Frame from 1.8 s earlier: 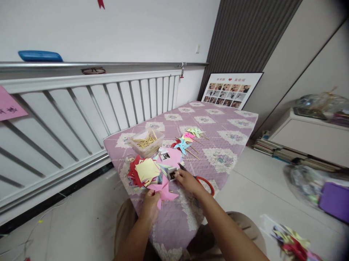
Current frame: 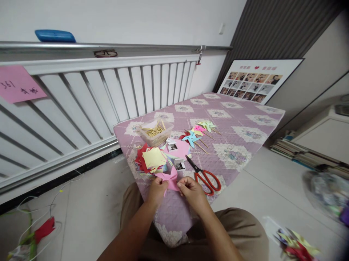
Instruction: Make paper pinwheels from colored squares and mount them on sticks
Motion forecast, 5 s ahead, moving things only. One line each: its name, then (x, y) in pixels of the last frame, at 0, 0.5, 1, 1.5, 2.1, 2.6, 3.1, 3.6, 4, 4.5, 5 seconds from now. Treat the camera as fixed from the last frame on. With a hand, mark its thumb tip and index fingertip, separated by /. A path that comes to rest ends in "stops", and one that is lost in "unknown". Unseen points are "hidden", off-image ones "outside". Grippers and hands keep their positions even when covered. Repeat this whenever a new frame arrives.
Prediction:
right hand: (178, 183)/(180, 187) (175, 185)/(173, 189) (174, 185)/(171, 190) (173, 185)/(173, 190) (172, 185)/(174, 188) (173, 184)/(175, 175) (170, 185)/(170, 184) stops

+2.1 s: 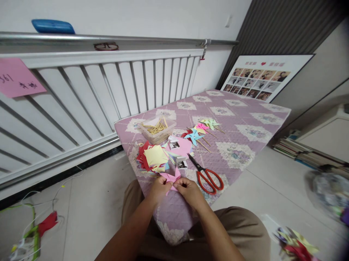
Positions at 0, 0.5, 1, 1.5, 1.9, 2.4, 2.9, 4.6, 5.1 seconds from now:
pink paper pinwheel: (172, 180) (173, 181) (175, 182) (176, 182) (176, 183) (176, 183) (176, 183) (173, 183) (175, 188)
right hand: (175, 183)/(176, 187) (175, 183)/(178, 174) (173, 184)/(173, 183) (173, 184)/(174, 184) (174, 185)/(174, 184) (174, 185)/(174, 185) (174, 184)/(174, 184) (184, 179)/(184, 182) (188, 180)/(187, 182)

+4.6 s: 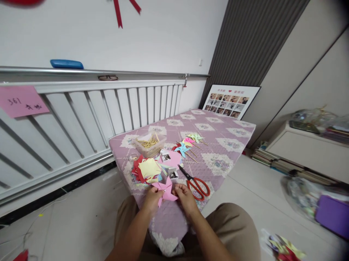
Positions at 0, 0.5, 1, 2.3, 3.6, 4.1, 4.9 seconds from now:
wooden stick: hidden hidden (165, 188) (180, 189) (180, 184) (174, 188) (170, 195)
left hand: (165, 190)/(166, 190) (166, 195)/(166, 193) (158, 190)/(158, 185) (158, 190)/(157, 186) (163, 190)/(163, 186) (167, 185)/(166, 187) (165, 189)/(163, 196)
right hand: (175, 185)/(175, 189) (178, 187)/(177, 189) (170, 189)/(167, 187) (181, 182)/(179, 184) (181, 185)/(180, 192) (175, 193)/(175, 198) (173, 198)/(173, 205)

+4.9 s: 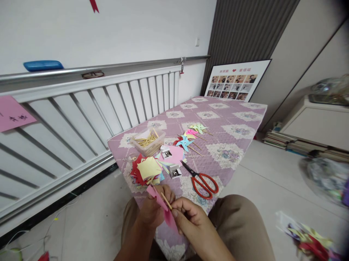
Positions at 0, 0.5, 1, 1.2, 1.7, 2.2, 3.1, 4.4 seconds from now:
pink paper pinwheel: (163, 207) (161, 205) (161, 205) (162, 205) (161, 202) (169, 202) (166, 184) (195, 131)
wooden stick: (168, 204) (167, 204) (167, 204) (167, 204) (168, 206) (170, 202) (173, 197) (202, 142)
left hand: (161, 198)/(160, 204) (161, 196)/(159, 206) (160, 197)/(159, 206) (161, 198)/(158, 205) (161, 197)/(157, 204) (168, 195)/(164, 200) (163, 181)/(160, 181) unknown
right hand: (170, 209)/(172, 216) (170, 209)/(171, 217) (170, 210)/(170, 218) (170, 211)/(170, 218) (172, 209)/(170, 220) (174, 207)/(174, 216) (173, 200)/(176, 205) (207, 147)/(206, 148)

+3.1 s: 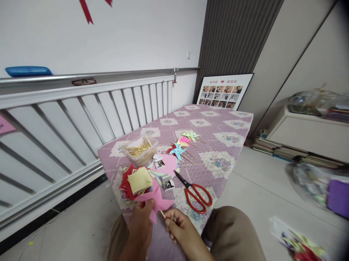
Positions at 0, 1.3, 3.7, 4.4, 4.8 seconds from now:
pink paper pinwheel: (155, 201) (187, 141) (181, 141) stops
wooden stick: (163, 215) (194, 150) (190, 151) stops
right hand: (163, 218)/(167, 223) (199, 155)/(198, 156) (175, 195)/(171, 194) stops

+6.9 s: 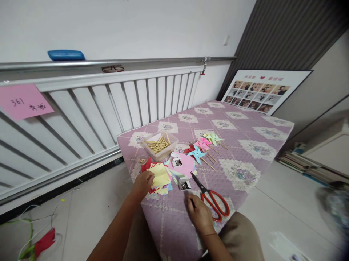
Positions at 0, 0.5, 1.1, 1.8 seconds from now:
yellow paper square: (159, 175) (158, 169) (182, 204) (192, 204)
left hand: (152, 176)/(154, 179) (148, 173)/(151, 173) (169, 209)/(178, 211) (179, 219)/(177, 209)
right hand: (190, 199)/(187, 198) (190, 199)/(187, 198) (203, 201)/(185, 203) (194, 208)/(191, 204)

